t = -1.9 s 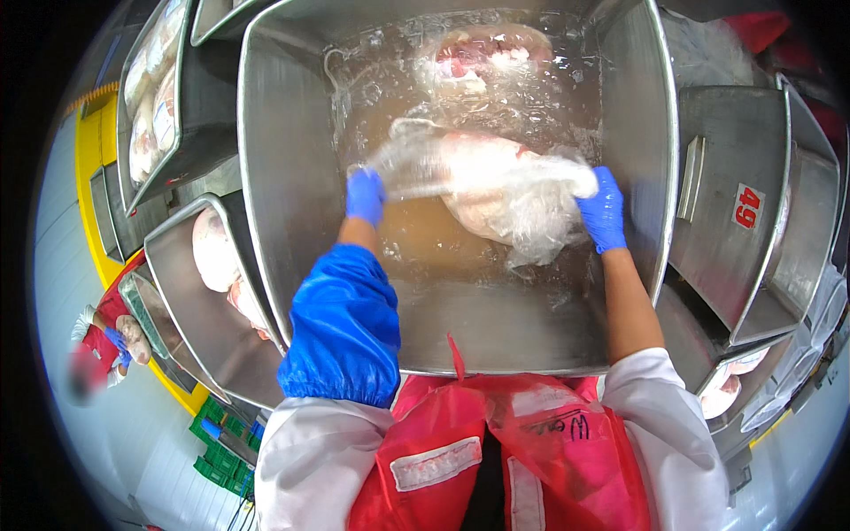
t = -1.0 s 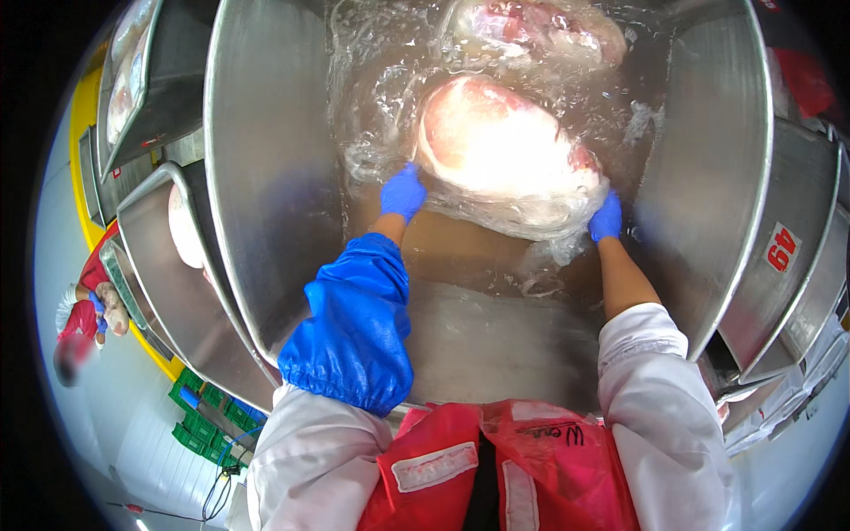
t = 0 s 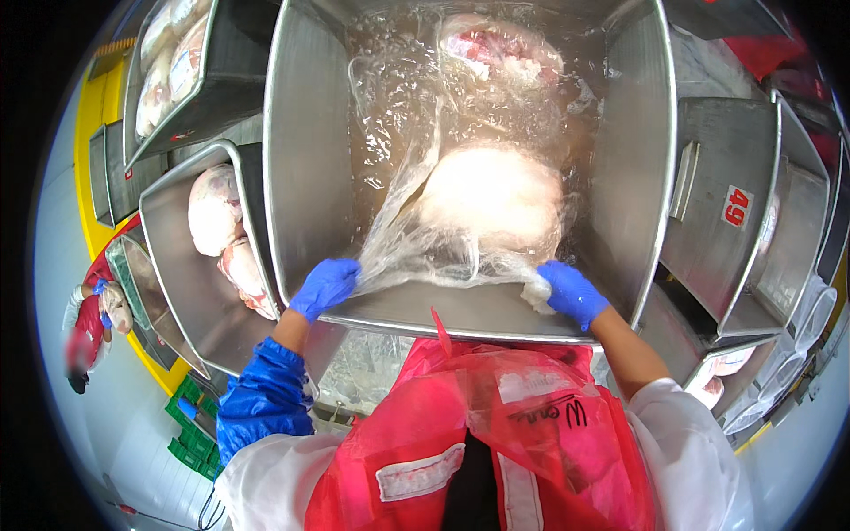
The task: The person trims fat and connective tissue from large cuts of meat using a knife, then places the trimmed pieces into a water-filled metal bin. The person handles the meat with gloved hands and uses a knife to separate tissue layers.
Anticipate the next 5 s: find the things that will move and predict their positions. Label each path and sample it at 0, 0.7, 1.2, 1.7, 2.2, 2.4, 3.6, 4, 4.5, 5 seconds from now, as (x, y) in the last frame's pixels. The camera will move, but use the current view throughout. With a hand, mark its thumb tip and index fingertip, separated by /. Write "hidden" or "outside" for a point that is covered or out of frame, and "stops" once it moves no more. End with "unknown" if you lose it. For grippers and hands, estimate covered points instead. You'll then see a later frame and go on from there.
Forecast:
large raw pork leg: (491, 202) (525, 199) (520, 181) (502, 197) (510, 188) (502, 186) (487, 182) (498, 184) (501, 186) (499, 192)
clear plastic bag: (445, 259) (423, 237) (414, 232) (423, 244) (395, 264) (381, 258) (412, 208) (412, 215) (404, 223) (429, 209)
left hand: (352, 279)/(355, 275) (462, 257)/(457, 202) (424, 250)/(426, 229) (406, 264)/(410, 245) (379, 294)/(377, 265) (369, 285)/(370, 259) (424, 206)/(437, 179) (393, 195)/(399, 181) (378, 211)/(385, 194) (382, 204)/(384, 184)
right hand: (540, 297)/(536, 282) (431, 286)/(421, 262) (510, 195)/(497, 158) (514, 177)/(479, 142) (499, 186)/(486, 159) (515, 229)/(514, 216) (518, 161)/(526, 165) (487, 255)/(486, 241) (475, 251)/(467, 240) (516, 206)/(515, 200)

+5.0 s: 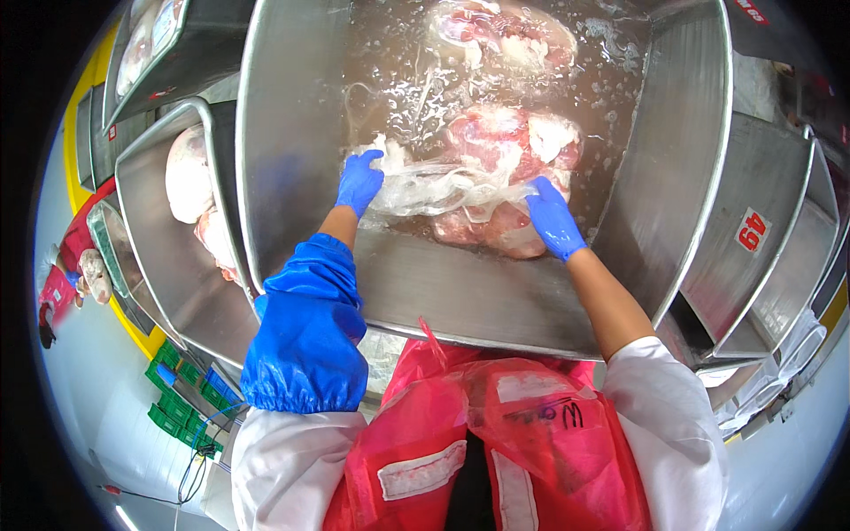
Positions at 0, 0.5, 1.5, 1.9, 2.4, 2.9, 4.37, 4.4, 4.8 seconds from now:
large raw pork leg: (511, 175) (535, 156) (527, 134) (517, 122) (511, 128) (499, 125) (535, 160) stops
clear plastic bag: (428, 186) (449, 144) (468, 116) (451, 121) (449, 173) (424, 164) (452, 190) (453, 190) (459, 196)
left hand: (374, 174)/(378, 152) (419, 123)/(430, 105) (457, 152)/(460, 135) (439, 156)/(443, 141) (414, 191)/(418, 179) (508, 217)/(510, 186) (420, 243)/(427, 215) (425, 242)/(432, 213) (447, 238)/(451, 221)
right hand: (530, 194)/(528, 187) (509, 189)/(511, 186) (550, 203)/(507, 197) (536, 178)/(532, 175) (555, 191)/(558, 189) (448, 244)/(442, 241) (521, 208)/(529, 171) (522, 210)/(533, 171) (490, 180)/(490, 180)

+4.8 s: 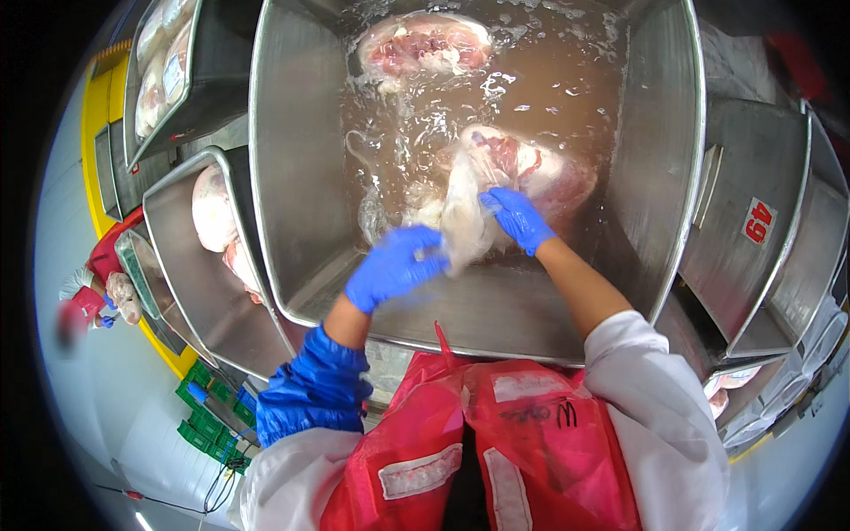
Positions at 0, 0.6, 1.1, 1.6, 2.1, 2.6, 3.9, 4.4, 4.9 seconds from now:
large raw pork leg: (525, 179) (524, 185) (529, 199) (525, 194) (516, 194) (511, 186) (466, 185) (461, 180) (473, 193)
clear plastic bag: (454, 219) (464, 227) (482, 263) (457, 263) (450, 241) (449, 243) (403, 245) (429, 243) (451, 254)
left hand: (437, 260)/(441, 244) (448, 220)/(455, 209) (521, 303)/(524, 299) (479, 312)/(484, 301) (440, 232)/(434, 222) (504, 218)/(503, 220) (436, 251)/(434, 245) (479, 237)/(471, 231) (438, 186)/(447, 153)
right hand: (481, 201)/(483, 201) (502, 252)/(501, 243) (512, 235)/(490, 210) (508, 188)/(489, 173) (492, 257)/(492, 249) (508, 249)/(503, 235) (462, 242)/(449, 232) (457, 205)/(459, 209) (477, 222)/(475, 227)

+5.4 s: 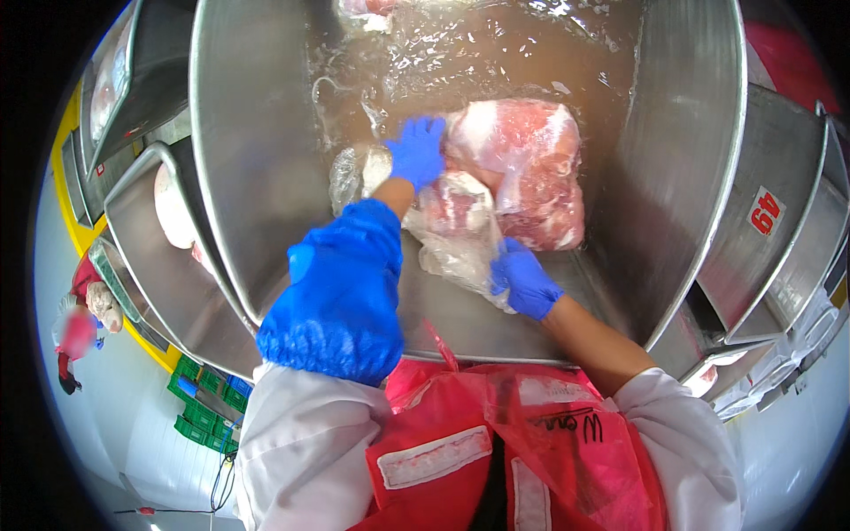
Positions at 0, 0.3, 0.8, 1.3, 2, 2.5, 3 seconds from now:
large raw pork leg: (505, 173) (520, 174) (528, 124) stops
clear plastic bag: (452, 239) (468, 248) (463, 232) (403, 215) (473, 317) outside outside
left hand: (440, 154)/(438, 125) (538, 235)/(530, 248) (435, 234)/(438, 231) (353, 244)/(361, 221) (485, 380)/(408, 251) outside/(159, 434) (356, 526)/(308, 485)
right hand: (493, 261)/(491, 254) (521, 282)/(517, 271) (505, 275)/(507, 233) (436, 218)/(418, 184) (507, 336)/(502, 260) unknown

